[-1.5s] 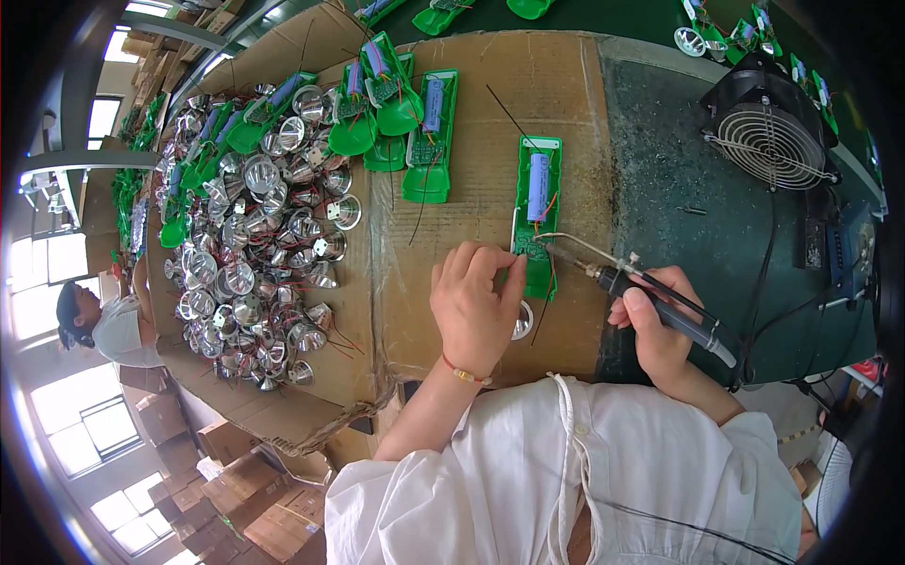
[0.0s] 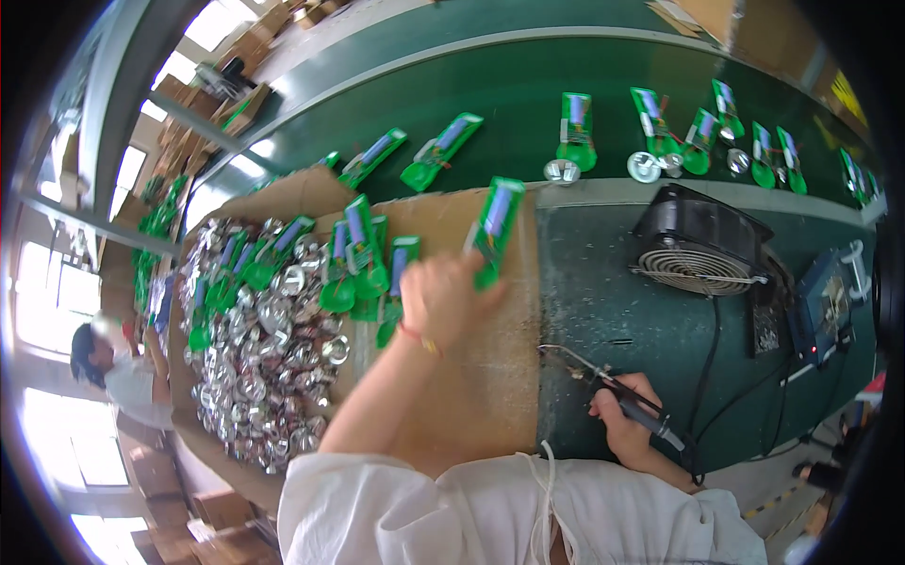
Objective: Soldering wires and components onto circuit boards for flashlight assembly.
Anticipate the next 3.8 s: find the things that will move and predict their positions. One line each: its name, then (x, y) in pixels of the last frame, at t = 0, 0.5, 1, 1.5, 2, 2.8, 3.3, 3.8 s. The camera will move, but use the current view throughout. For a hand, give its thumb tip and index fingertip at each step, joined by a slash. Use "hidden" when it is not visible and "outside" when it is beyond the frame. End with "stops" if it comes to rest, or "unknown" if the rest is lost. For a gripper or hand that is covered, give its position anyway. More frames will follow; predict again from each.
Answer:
soldering iron with solder feed tube: (625, 400) (645, 383) (643, 397) (610, 397) (613, 409) (583, 427) (583, 426) (590, 427)
green flashlight housing with battery: (493, 230) (485, 361) stops
silver reflector with wires: hidden hidden (333, 355) (336, 370) (339, 390) (474, 398) (471, 398) hidden
left hand: (503, 283)/(478, 266) (339, 383)/(314, 373) (314, 358)/(311, 347) (288, 331)/(278, 331) (326, 384)/(331, 377) (479, 394)/(474, 398) stops
right hand: (601, 393)/(610, 385) (628, 370)/(629, 365) (620, 377)/(624, 370) (582, 385)/(593, 384) (584, 396)/(589, 388) (556, 417)/(568, 408) (557, 416)/(567, 407) (566, 415)/(576, 405)

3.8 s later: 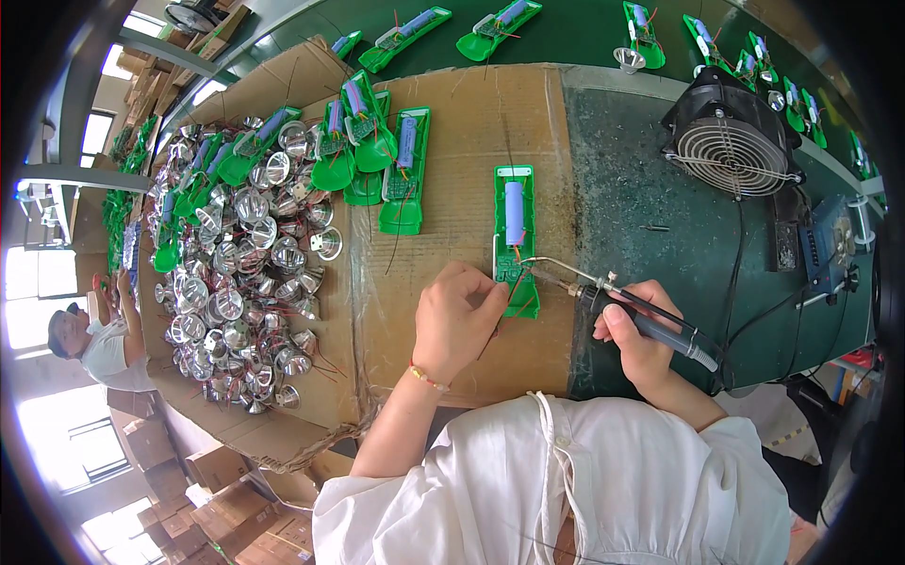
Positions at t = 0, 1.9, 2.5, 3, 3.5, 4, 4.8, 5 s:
soldering iron with solder feed tube: (636, 319) (667, 308) (675, 306) (674, 299) (655, 281) (656, 272) (681, 286) (684, 282)
green flashlight housing with battery: (498, 30) (498, 30) (562, 4) (525, 138) (507, 222) stops
silver reflector with wires: hidden hidden hidden hidden hidden hidden (378, 305) (440, 308)
left hand: (503, 288)/(493, 296) (479, 273)/(482, 283) (580, 22)/(564, 25) (515, 197)/(509, 139) (332, 302)/(309, 295) (344, 263)/(312, 255) (387, 292)/(388, 286) (442, 284)/(439, 278)
right hand: (611, 305)/(616, 296) (651, 295)/(655, 287) (646, 285)/(652, 282) (648, 275)/(654, 276) (629, 261)/(630, 261) (637, 253)/(636, 257) (657, 262)/(660, 264) (663, 258)/(665, 259)

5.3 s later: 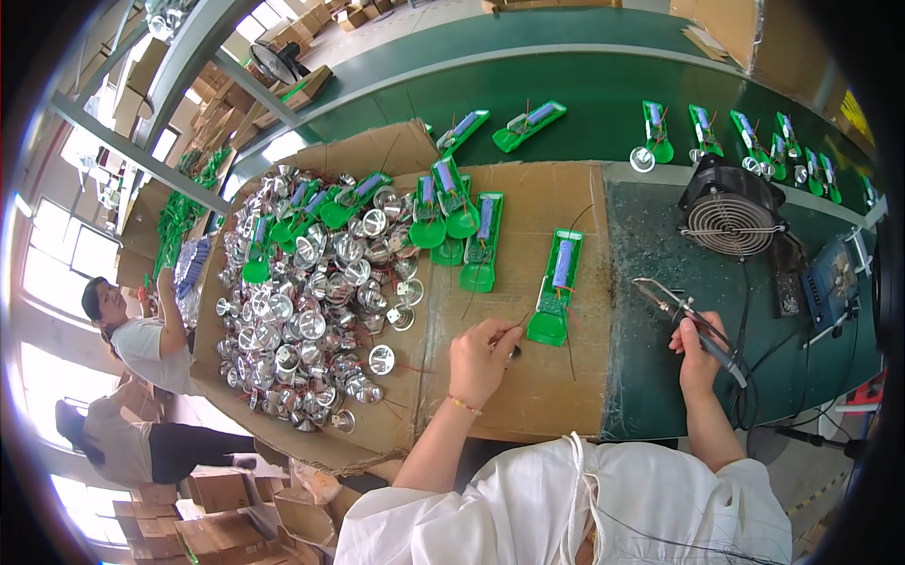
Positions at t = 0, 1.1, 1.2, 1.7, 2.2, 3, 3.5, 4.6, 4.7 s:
soldering iron with solder feed tube: (703, 336) (634, 346) (633, 344) (642, 348) (638, 343) (648, 355) (643, 354) (679, 357) (683, 356)
silver reflector with wires: (511, 352) (514, 327) (513, 325) (514, 327) (514, 325) (518, 325) (521, 325) (610, 158) (612, 154)
left hand: (511, 328)/(507, 325) (533, 316)/(528, 322) (532, 317)/(527, 322) (531, 316)/(526, 322) (530, 315)/(527, 319) (538, 327)/(532, 323) (538, 318)/(533, 317) (533, 315)/(528, 311) (525, 317)/(520, 313)
right hand: (686, 317)/(686, 318) (609, 334)/(617, 332) (610, 332)/(616, 329) (618, 338)/(625, 333) (612, 331)/(618, 328) (622, 344)/(628, 339) (617, 342)/(624, 338) (660, 342)/(665, 338) (662, 342)/(667, 338)

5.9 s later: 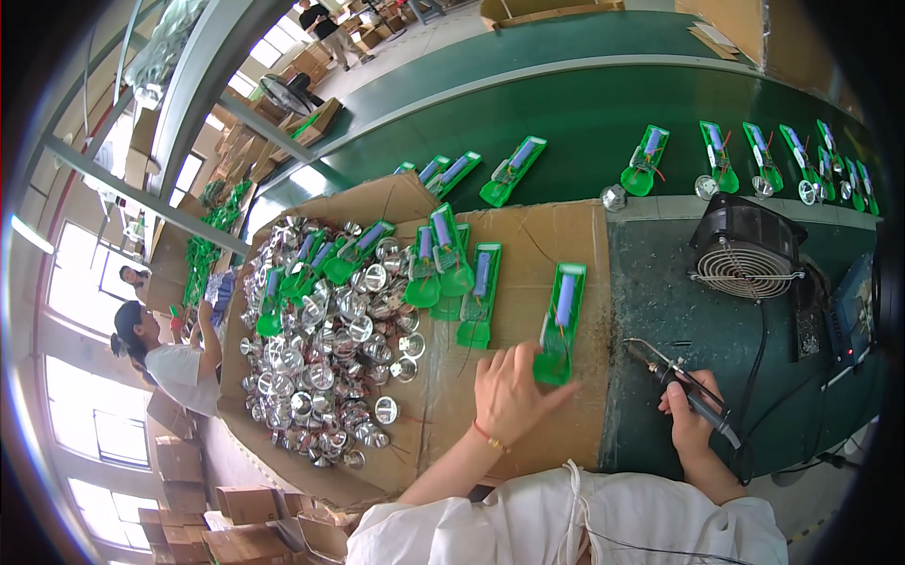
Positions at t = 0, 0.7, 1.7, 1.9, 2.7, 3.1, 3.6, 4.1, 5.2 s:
soldering iron with solder feed tube: (692, 395) (695, 397) (681, 412) (676, 410) (649, 428) (642, 425) (646, 430) (643, 420) (696, 409)
green flashlight housing with battery: (561, 322) (561, 348) stops
silver reflector with wires: (403, 369) (405, 369) (477, 393) (486, 409) (503, 402) (512, 398) (511, 397) (513, 392) (530, 418)
silver reflector with wires: (385, 410) hidden (424, 394) (435, 389) stops
left hand: (562, 375)/(532, 342) (439, 380)/(412, 360) (497, 387)/(483, 379) (501, 405)/(479, 392) (535, 387)/(532, 391) (540, 383)/(534, 387) (538, 381)/(532, 386) (540, 380)/(533, 385) (537, 387)/(529, 390)
right hand: (673, 382)/(679, 379) (679, 383)/(682, 378) (656, 397)/(664, 389) (655, 398)/(662, 388) (622, 419)/(633, 409) (617, 417)/(629, 409) (619, 420)/(631, 411) (615, 409)/(624, 402) (674, 396)/(682, 390)

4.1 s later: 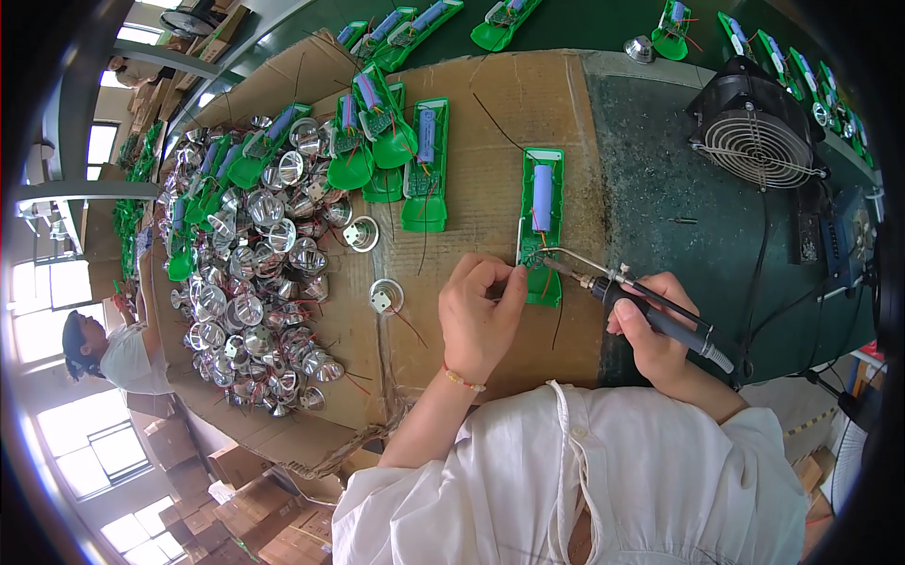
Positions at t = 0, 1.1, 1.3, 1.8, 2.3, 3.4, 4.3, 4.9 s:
soldering iron with solder feed tube: (656, 316) (709, 305) (707, 294) (697, 293) (714, 286) (652, 324) (655, 319) (668, 329)
green flashlight housing with battery: (540, 226) (553, 219) (603, 89) (649, 16) stops
green flashlight housing with battery: (505, 20) (505, 20) (505, 20) (524, 31) (544, 238) stops
silver reflector with wires: (496, 291) (543, 320) (604, 162) (622, 32) stops
silver reflector with wires: (385, 297) (385, 297) (385, 297) (385, 297) (385, 297) (499, 308) (497, 303) hidden
left hand: (518, 268)/(510, 275) (514, 277)/(504, 281) (558, 133)/(548, 140) (534, 63)/(509, 37) (400, 312)/(387, 275) (526, 287)/(519, 291) stops
right hand: (621, 303)/(629, 293) (685, 287)/(690, 280) (682, 272)/(685, 268) (673, 275)/(677, 272) (694, 264)/(694, 258) (621, 313)/(630, 304) (626, 304)/(630, 298) (636, 313)/(641, 303)

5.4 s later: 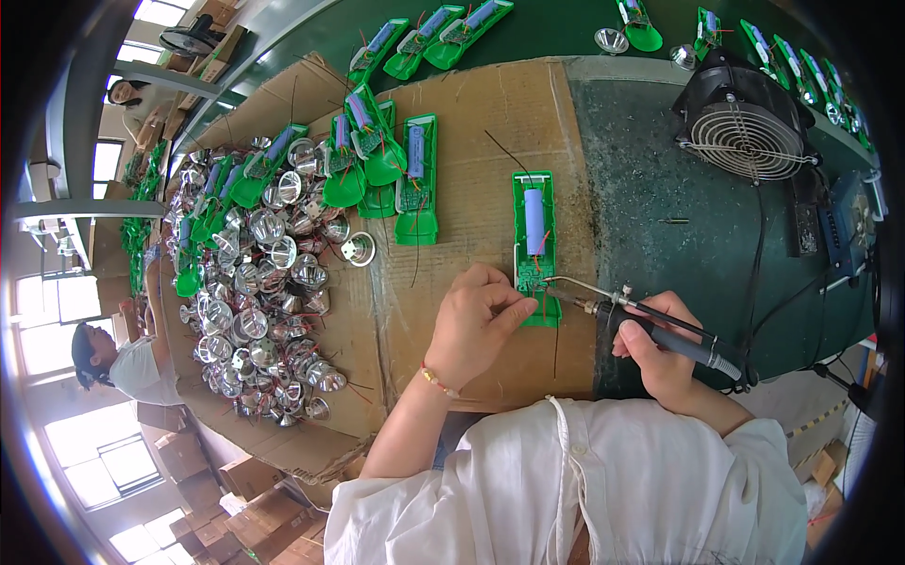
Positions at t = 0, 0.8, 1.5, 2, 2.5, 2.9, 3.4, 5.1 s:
soldering iron with solder feed tube: (662, 335) (673, 327) (693, 289) (695, 283) (692, 276) (692, 273) (694, 276) (645, 331)
green flashlight housing with battery: (534, 247) (537, 247) (565, 18) (595, 4) stops
green flashlight housing with battery: (468, 32) (468, 32) (468, 32) (511, 12) (507, 247) stops
silver reflector with wires: hidden hidden (556, 66) (575, 39) stops
silver reflector with wires: hidden hidden hidden hidden hidden (330, 282) (395, 292) hidden
left hand: (528, 305)/(521, 303) (529, 307)/(521, 306) (547, 58)/(544, 61) (512, 45)/(505, 13) (489, 252)/(428, 198) (366, 283)/(325, 262) (409, 311)/(409, 283) (488, 299)/(487, 299)
right hand: (625, 322)/(632, 316) (645, 313)/(651, 304) (671, 276)/(674, 270) (676, 266)/(676, 268) (675, 257)/(675, 255) (675, 256)/(674, 254) (676, 257)/(675, 258) (607, 326)/(619, 304)

